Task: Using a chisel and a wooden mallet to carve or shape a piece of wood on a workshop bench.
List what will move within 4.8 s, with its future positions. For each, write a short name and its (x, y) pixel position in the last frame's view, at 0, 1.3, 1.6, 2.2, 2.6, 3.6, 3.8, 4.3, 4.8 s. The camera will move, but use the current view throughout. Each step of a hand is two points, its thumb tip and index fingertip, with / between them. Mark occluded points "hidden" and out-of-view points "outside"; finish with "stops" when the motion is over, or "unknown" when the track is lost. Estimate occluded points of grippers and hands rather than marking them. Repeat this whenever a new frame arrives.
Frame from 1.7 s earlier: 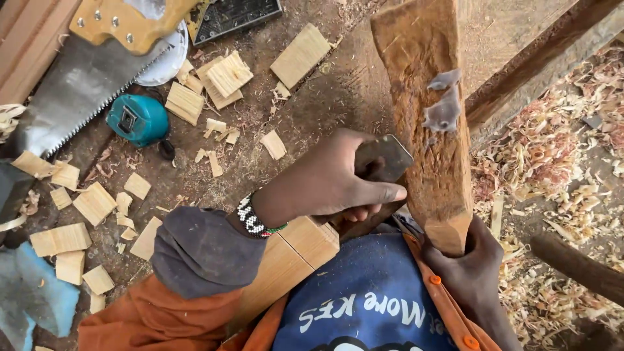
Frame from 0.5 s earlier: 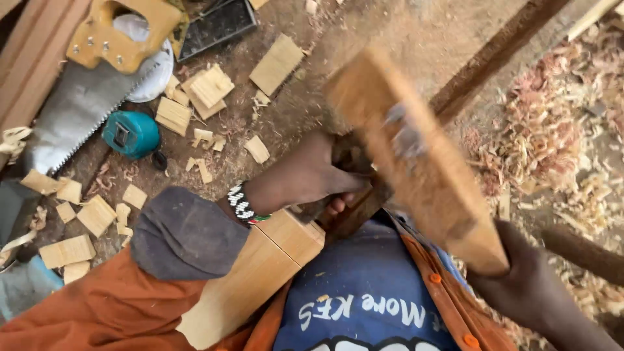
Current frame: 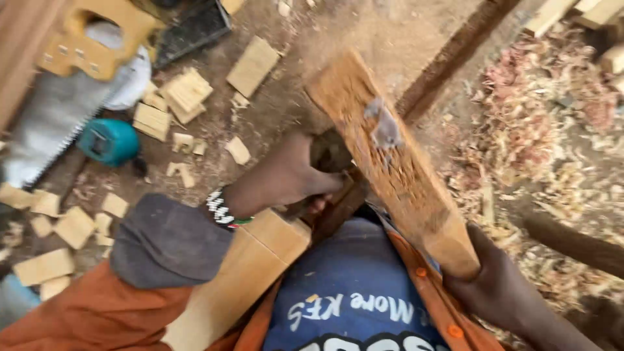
wooden mallet: (398, 171) (529, 149) (411, 135) (387, 170) (428, 153) (390, 191) (549, 171) (482, 169) (558, 227)
slotted metal chisel blade: (327, 166) (317, 177) (314, 182) (294, 263) (212, 194) (335, 199) (319, 214) (303, 156) (322, 169)
left hand: (344, 185)/(346, 171) (340, 189)/(328, 187) (334, 197)/(324, 194) (314, 284)/(299, 268) (206, 170)/(201, 177) (362, 211)/(352, 211) (343, 235)/(319, 233) (340, 163)/(313, 159) (353, 184)/(329, 180)
right hand: (445, 270)/(451, 234) (469, 246)/(467, 227) (454, 251)/(470, 203) (414, 275)/(429, 231) (413, 254)/(425, 248) (440, 283)/(454, 240) (494, 253)/(507, 241) (448, 268)/(449, 260) (512, 254)/(505, 254)

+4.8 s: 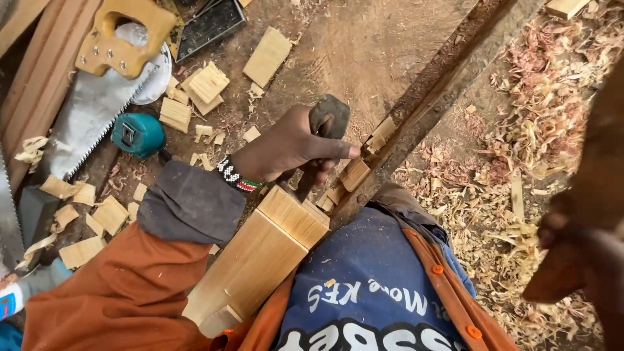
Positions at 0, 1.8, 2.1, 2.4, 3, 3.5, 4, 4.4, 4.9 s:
wooden mallet: (590, 195) hidden hidden (412, 165) (458, 139) (515, 149) (550, 176) (578, 181) (543, 165)
slotted metal chisel blade: (320, 141) (342, 160) (343, 155) (344, 159) (321, 170) (242, 156) (346, 161) (361, 169) (371, 151)
left hand: (351, 154)/(329, 152) (371, 173)/(355, 179) (365, 171)/(350, 176) (364, 174)/(354, 174) (342, 194)/(326, 192) (251, 129)/(232, 144) (386, 156)/(362, 164) (398, 177)/(380, 180) (389, 177)/(376, 176)

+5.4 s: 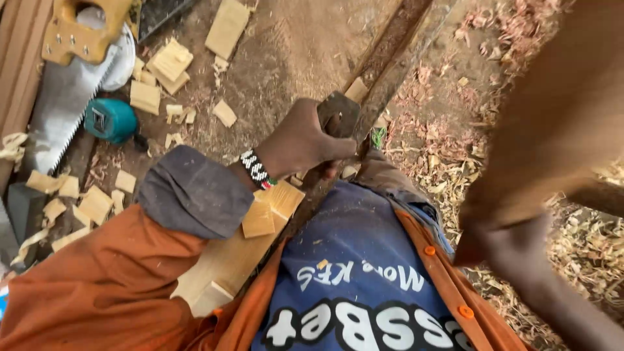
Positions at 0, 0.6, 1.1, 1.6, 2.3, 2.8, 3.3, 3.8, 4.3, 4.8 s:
wooden mallet: (551, 132) (373, 154) (487, 111) (456, 118) (425, 114) (405, 95) (315, 55) (304, 43) stops
slotted metal chisel blade: (330, 132) (314, 154) (156, 212) (230, 194) (244, 143) (239, 135) (217, 164) (201, 147) (199, 155) (199, 155)
long pale wooden plank: (234, 253) (234, 253) (234, 253) (234, 253) (234, 253) (234, 253) (234, 253) (233, 280) (199, 334) (213, 319)
left hand: (353, 152)/(337, 155) (343, 162)/(333, 157) (230, 239)/(216, 232) (248, 211)/(246, 197) (226, 106)/(253, 97) (220, 109)/(235, 97) (174, 157)/(185, 137) (186, 202)/(145, 166) outside/(197, 322) (220, 343)/(181, 319)
right hand: (463, 213)/(472, 197) (435, 240)/(451, 198) (462, 221)/(470, 208) (443, 230)/(452, 216) (433, 221)/(463, 184) (423, 185)/(471, 136) (337, 132)/(353, 66) (302, 196)/(316, 191) (267, 196)/(309, 210) (265, 211)/(284, 209)

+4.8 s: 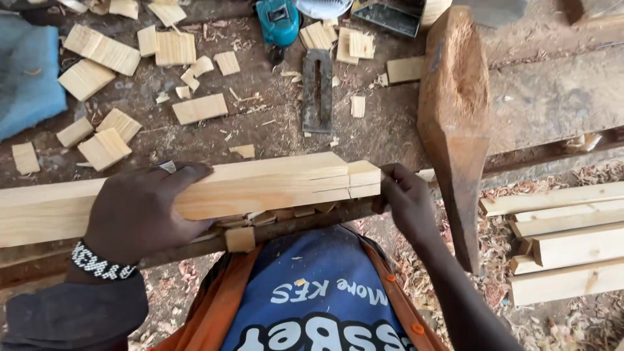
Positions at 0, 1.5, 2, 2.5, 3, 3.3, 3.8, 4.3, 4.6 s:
wooden mallet: (455, 122) (455, 122) (455, 122) (470, 158) (481, 198) (505, 245) (423, 181) (423, 183) (520, 242)
slotted metal chisel blade: (317, 91) (317, 91) (311, 100) (352, 63) (396, 147) (386, 149) (377, 147) (379, 150) (378, 158)
long pale wooden plank: (190, 197) (110, 210) (216, 190) stops
left hand: (212, 220)/(207, 166) (171, 184)/(157, 167) (330, 74)/(305, 37) (389, 47)/(389, 55) (435, 159)/(421, 151) (420, 162)/(410, 155) (406, 158)/(411, 149) (406, 163)/(405, 157) (405, 165)/(398, 156)
right hand: (380, 174)/(374, 186) (355, 208)/(356, 211) (431, 180)/(493, 163) (422, 236)/(434, 226) (410, 252)/(418, 251) (452, 273)/(456, 266) (412, 274)/(427, 257) (405, 267)/(423, 252) (450, 275)/(452, 269)

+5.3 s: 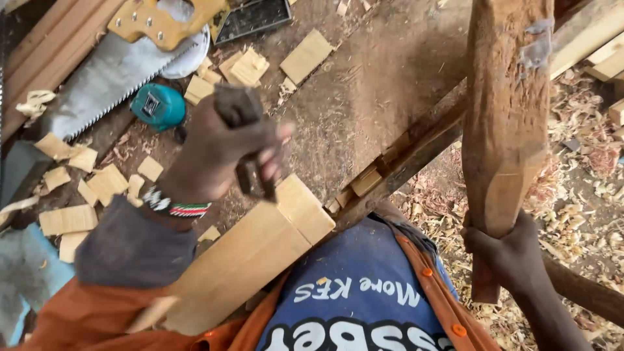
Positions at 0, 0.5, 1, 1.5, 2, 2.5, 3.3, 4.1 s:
wooden mallet: (507, 137) (563, 157) (416, 158) (491, 128) (475, 144) (583, 263) (518, 128) (569, 207)
slotted metal chisel blade: (249, 141) (368, 151) (351, 155) (255, 113) (332, 135) (346, 137) (262, 127) (362, 144)
left hand: (284, 136)/(259, 139) (397, 162)/(375, 163) (368, 184)/(357, 181) (229, 59)/(243, 80) (365, 153)/(348, 143) (359, 161)/(346, 158) (294, 129)/(266, 132) (381, 165)/(365, 165)
right hand: (469, 233)/(476, 220) (512, 249)/(517, 238) (462, 267)/(477, 230) (466, 251)/(476, 234) (446, 259)/(457, 248) (527, 240)/(529, 227) (458, 238)/(477, 223) (463, 265)/(480, 236)

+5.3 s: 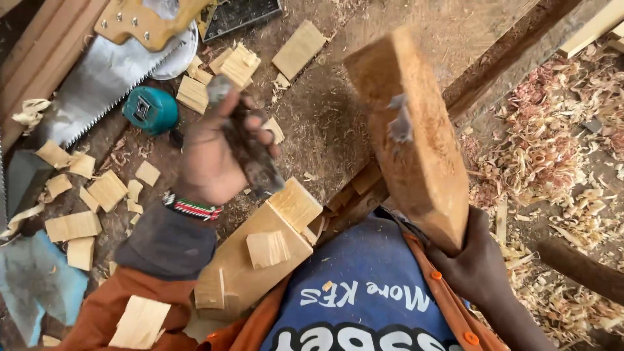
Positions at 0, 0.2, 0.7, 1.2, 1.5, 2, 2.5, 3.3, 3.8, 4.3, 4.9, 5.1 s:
wooden mallet: (414, 141) (416, 145) (421, 144) (560, 131) (452, 148) (436, 142) (399, 157) (479, 143) (586, 256) (570, 201) (412, 160) (568, 176)
slotted metal chisel blade: (246, 135) (293, 131) (327, 133) (341, 142) (349, 129) (345, 131) (331, 155) (309, 160) (333, 157) (358, 157) (343, 159) (349, 155)
left hand: (226, 88)/(239, 102) (312, 119)/(299, 113) (363, 153)/(334, 153) (362, 167)/(338, 155) (361, 162)/(343, 152) (353, 168)/(341, 158) (354, 171)/(348, 159) (342, 153)/(321, 162) (372, 168)/(349, 169) (374, 185)/(357, 181) (361, 181)/(351, 175) (364, 178)/(347, 175)
right hand: (430, 243)/(464, 212) (430, 249)/(467, 216) (430, 249)/(462, 217) (501, 245)/(524, 221) (479, 259)/(492, 239) (461, 251)/(486, 227) (464, 262)/(478, 242) (454, 254)/(457, 241) (550, 253)/(553, 248) (490, 267)/(510, 239) (448, 265)/(468, 225) (499, 242)/(506, 222)

